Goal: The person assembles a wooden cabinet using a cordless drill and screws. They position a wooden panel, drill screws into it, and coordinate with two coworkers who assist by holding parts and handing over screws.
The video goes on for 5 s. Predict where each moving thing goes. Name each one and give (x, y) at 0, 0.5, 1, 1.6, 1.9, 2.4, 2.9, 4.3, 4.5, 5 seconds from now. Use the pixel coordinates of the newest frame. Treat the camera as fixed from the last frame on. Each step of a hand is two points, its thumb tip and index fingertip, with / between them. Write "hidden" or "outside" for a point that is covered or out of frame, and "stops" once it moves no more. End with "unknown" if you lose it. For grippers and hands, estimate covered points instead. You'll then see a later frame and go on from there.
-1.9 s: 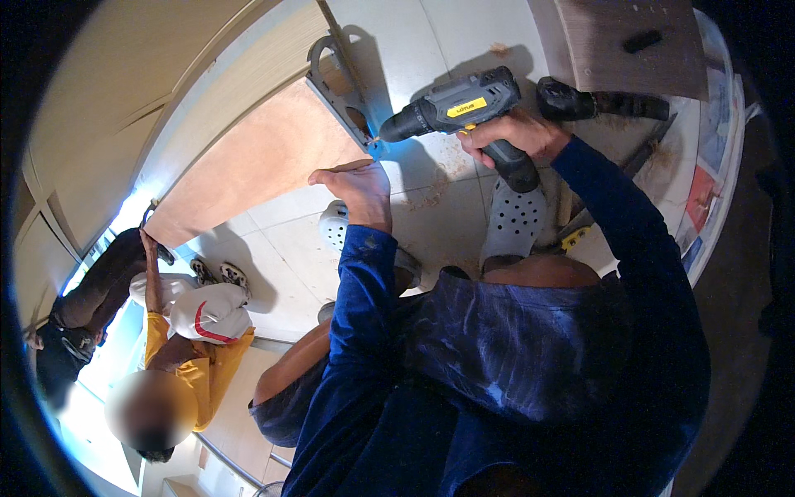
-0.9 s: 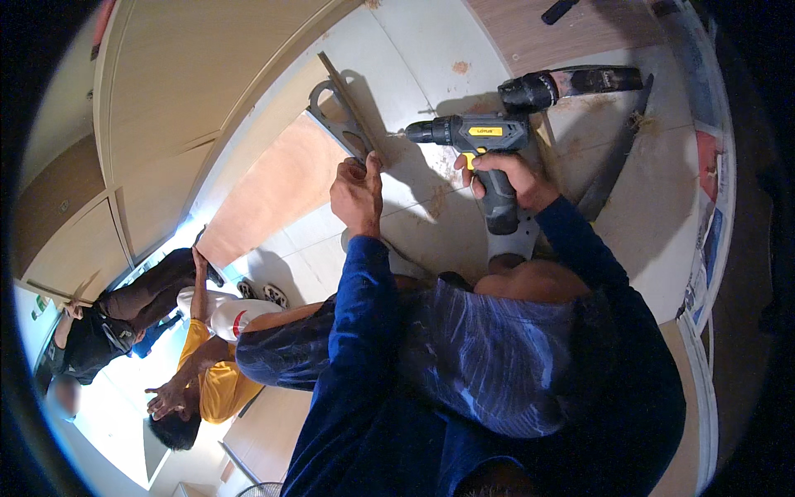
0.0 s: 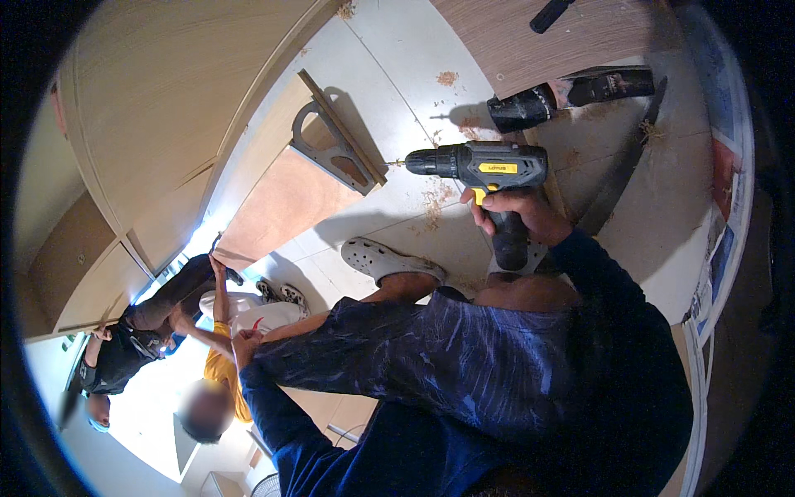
grey and yellow cordless drill: (491, 174) (504, 186) (470, 181) (443, 173) (480, 179) (492, 153) (442, 161) (437, 170) (415, 178) (360, 245)
left hand: (253, 328)/(252, 326) (235, 270)/(251, 271) (273, 189)/(285, 193) (321, 249)/(334, 249) (413, 293)/(438, 280) (328, 229)/(353, 201) (320, 202)/(329, 170) (316, 210)/(321, 186) (317, 212)/(325, 183) (329, 205)/(343, 185)
right hand: (485, 203)/(466, 200) (491, 218)/(477, 207) (470, 223)/(464, 192) (452, 211)/(442, 204) (493, 218)/(476, 210) (499, 211)/(476, 189) (439, 189)/(431, 194) (438, 199)/(427, 198) (426, 214)/(410, 208) (370, 264)/(342, 242)

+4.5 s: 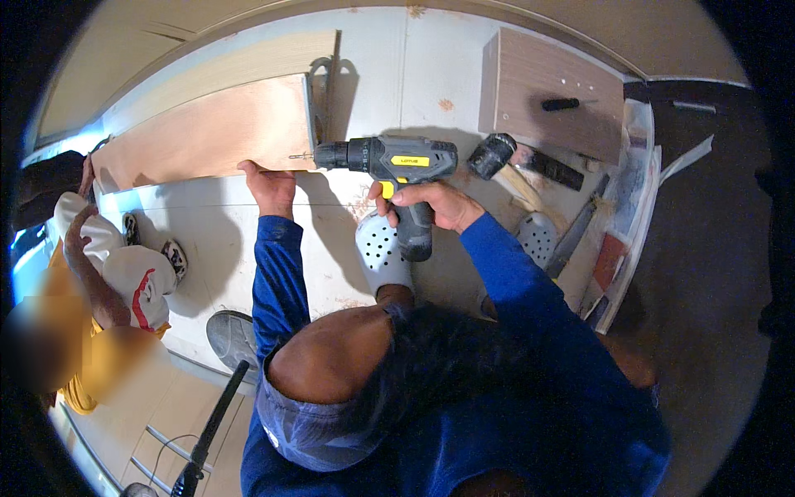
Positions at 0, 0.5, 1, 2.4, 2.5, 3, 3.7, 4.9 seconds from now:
grey and yellow cordless drill: (400, 166) (359, 187) (408, 152) (399, 169) (400, 161) (404, 139) (403, 175) (403, 169)
left hand: (236, 161)/(258, 139) (243, 164)/(271, 151) (230, 157)/(252, 128) (229, 171)/(249, 147) (229, 168)/(249, 140) stops
right hand: (396, 200)/(373, 191) (359, 211)/(338, 177) (393, 180)/(378, 168) (387, 190)/(388, 196) (390, 184)/(392, 189) (399, 160)/(398, 165) (389, 191)/(387, 201) (395, 185)/(386, 195)

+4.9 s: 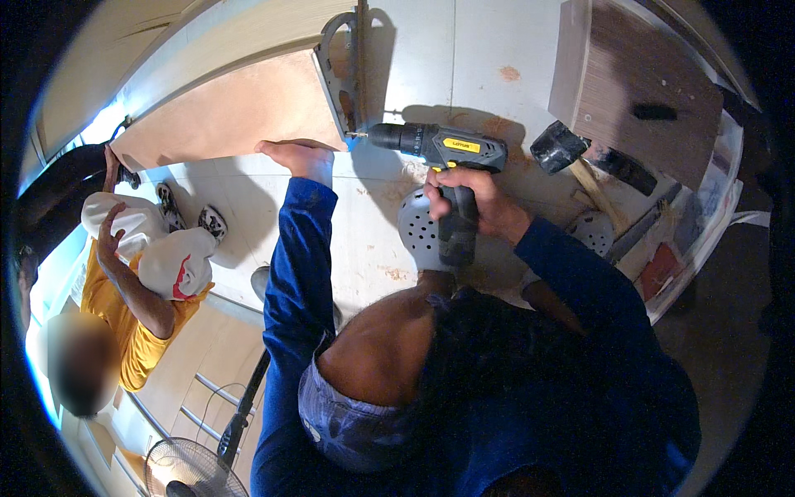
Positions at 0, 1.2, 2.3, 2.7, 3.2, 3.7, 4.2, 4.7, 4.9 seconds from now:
grey and yellow cordless drill: (452, 154) (434, 185) (448, 165) (454, 138) (442, 177) (444, 174) (452, 156) (453, 154) (449, 162)
right hand: (442, 176)/(431, 183) (419, 203)/(416, 203) (443, 176)/(433, 182) (454, 153)/(445, 161) (428, 197)/(420, 197) (433, 185)/(423, 188) (442, 173)/(435, 180) (444, 170)/(436, 176) (438, 176)/(431, 182)

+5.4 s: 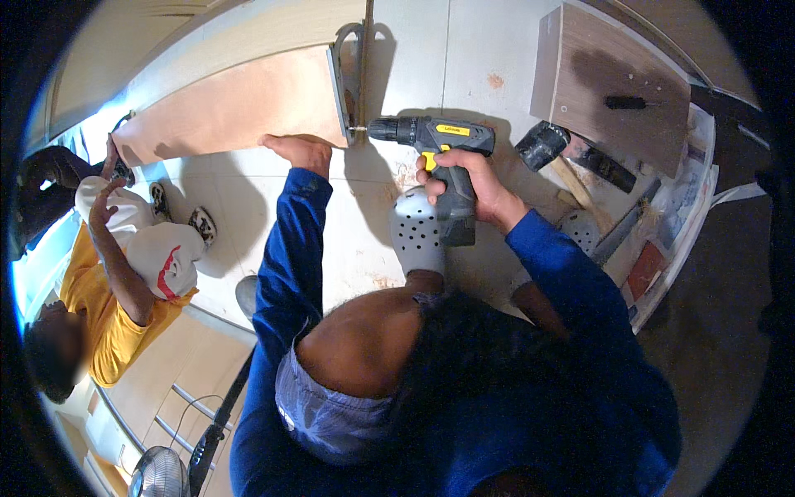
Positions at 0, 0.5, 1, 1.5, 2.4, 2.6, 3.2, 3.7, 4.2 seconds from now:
grey and yellow cordless drill: (447, 139) (486, 101) (478, 89) (461, 83) (481, 94) (481, 94) (481, 94) (475, 88) (468, 75)
left hand: (257, 132)/(279, 99) (290, 125)/(306, 113) (312, 125)/(329, 121) (324, 137)/(326, 142) (332, 147)/(334, 145) (300, 154)/(306, 144) (231, 21)/(256, 13) (450, 160)/(420, 136) (429, 129)/(420, 92)
right hand: (440, 159)/(420, 167) (464, 114)/(445, 107) (452, 98)/(439, 97) (437, 107)/(451, 110) (631, 120)/(628, 100) (613, 116)/(609, 93) (613, 114)/(618, 101) (609, 137)/(628, 107) (618, 131)/(641, 107)

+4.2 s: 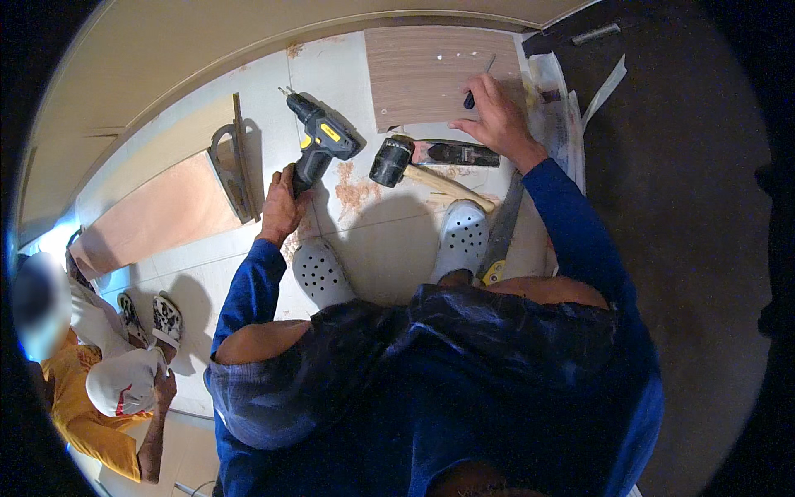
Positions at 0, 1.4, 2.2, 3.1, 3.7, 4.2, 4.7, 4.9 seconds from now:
grey and yellow cordless drill: (323, 137) (346, 173) (341, 175) (342, 185) (343, 189) (333, 170) (342, 178) (351, 193)
left hand: (309, 192)/(295, 164) (309, 226)/(303, 188) (321, 225)/(304, 196) (329, 225)/(310, 205) (325, 234)/(310, 209) (322, 213)/(302, 195) (323, 229)/(311, 202) (299, 213)/(298, 197)
right hand: (458, 123)/(468, 92) (513, 100)/(522, 80) (406, 141)/(394, 109) (374, 206)/(374, 163) (386, 234)/(371, 201) (366, 180)/(364, 168) (376, 172)/(375, 161) (397, 169)/(398, 152)

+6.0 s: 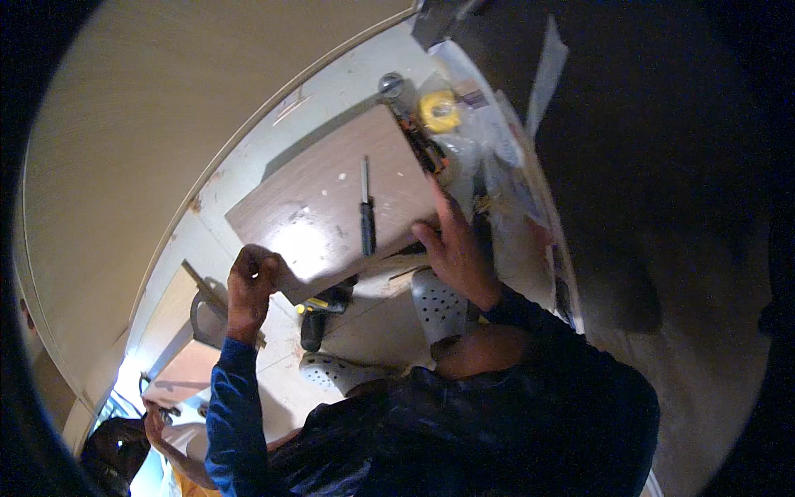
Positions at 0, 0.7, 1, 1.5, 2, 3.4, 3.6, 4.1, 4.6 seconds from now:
small brown laminated board: (338, 205) (330, 181) stops
left hand: (271, 259)/(269, 261) outside outside outside outside unknown
right hand: (417, 226)/(434, 179) (515, 206)/(510, 172) (283, 359)/(240, 336) (150, 469)/(140, 475) unknown

